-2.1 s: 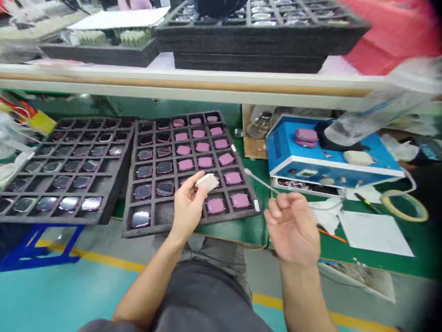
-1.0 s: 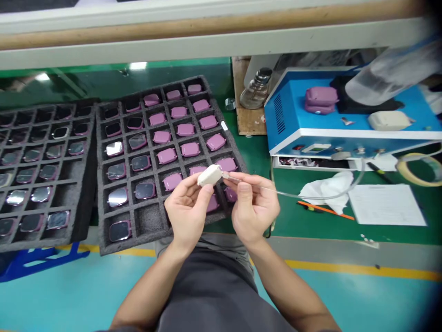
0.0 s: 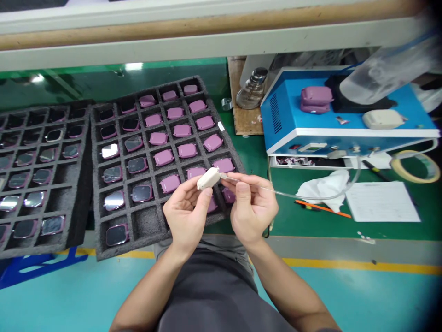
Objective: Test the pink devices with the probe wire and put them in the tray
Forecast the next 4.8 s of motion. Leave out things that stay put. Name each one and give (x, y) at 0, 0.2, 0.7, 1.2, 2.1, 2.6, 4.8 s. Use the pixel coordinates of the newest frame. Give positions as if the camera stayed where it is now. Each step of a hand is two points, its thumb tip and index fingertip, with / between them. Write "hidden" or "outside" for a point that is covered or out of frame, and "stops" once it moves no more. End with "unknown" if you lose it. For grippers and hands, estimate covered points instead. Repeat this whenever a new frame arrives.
clear probe wire: (291, 196) (291, 196) (290, 195) (280, 192) (281, 191) (278, 191) (276, 189)
cream watch case: (209, 178) (209, 178) (209, 178) (198, 179) (204, 177) (201, 177) outside

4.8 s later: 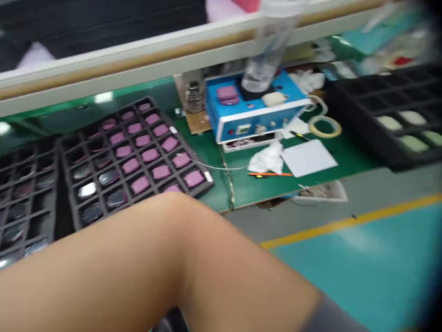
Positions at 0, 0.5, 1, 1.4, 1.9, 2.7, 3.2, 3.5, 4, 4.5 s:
clear probe wire: (231, 169) (231, 169) (224, 159) (221, 162) (225, 163) (224, 163) (221, 159) stops
cream watch case: hidden hidden hidden (146, 183) (158, 175) (158, 176) (157, 172) stops

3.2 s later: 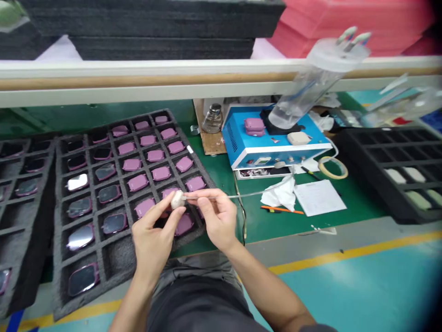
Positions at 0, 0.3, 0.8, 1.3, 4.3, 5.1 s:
clear probe wire: (247, 195) (247, 193) (248, 193) (248, 192) (237, 216) (251, 206)
left hand: (183, 207)/(174, 192) (183, 205)/(174, 191) (183, 205)/(173, 190) (183, 206)/(173, 190) outside (183, 204)/(177, 190)
right hand: (199, 198)/(195, 196) (200, 198)/(195, 195) (200, 197)/(196, 195) (200, 198)/(196, 195) (261, 211)/(252, 218) (203, 199)/(199, 197)

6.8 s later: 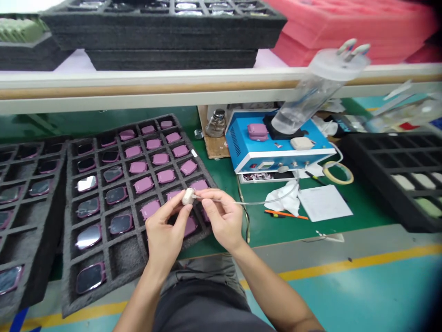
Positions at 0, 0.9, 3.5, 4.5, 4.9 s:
clear probe wire: (253, 204) (254, 204) (232, 219) (237, 222) (251, 208)
left hand: (191, 205)/(185, 190) (192, 206)/(187, 190) (75, 252)/(77, 238) unknown

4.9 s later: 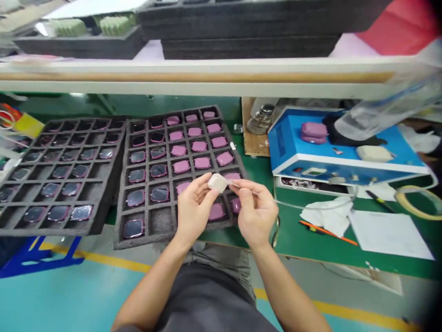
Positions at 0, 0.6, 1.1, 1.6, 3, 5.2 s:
clear probe wire: (290, 205) (291, 207) (291, 206) (289, 202) (288, 204) (259, 197)
cream watch case: (218, 183) (222, 182) (222, 182) (233, 174) (237, 174) hidden
left hand: (222, 190)/(215, 175) (225, 192)/(222, 178) (225, 192)/(222, 178) (223, 189)/(217, 175) (223, 189)/(218, 174) (56, 185)/(59, 179)

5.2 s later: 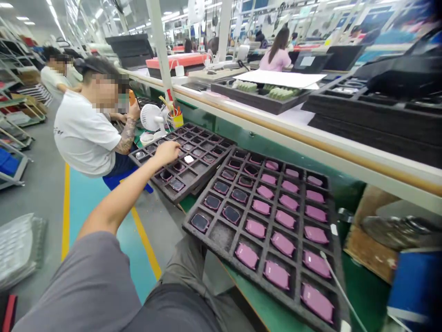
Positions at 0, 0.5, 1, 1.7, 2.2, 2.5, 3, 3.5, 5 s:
clear probe wire: (349, 302) (349, 302) (349, 302) outside outside outside outside outside outside
cream watch case: hidden hidden (173, 125) (304, 237) (310, 240) stops
left hand: (180, 152)/(181, 149) (169, 146)/(163, 140) (177, 133)/(174, 130) (313, 249)/(304, 228) (315, 251)/(307, 233) (317, 255)/(312, 236) (317, 256)/(311, 237) (317, 255)/(310, 234) (320, 254)/(311, 233)

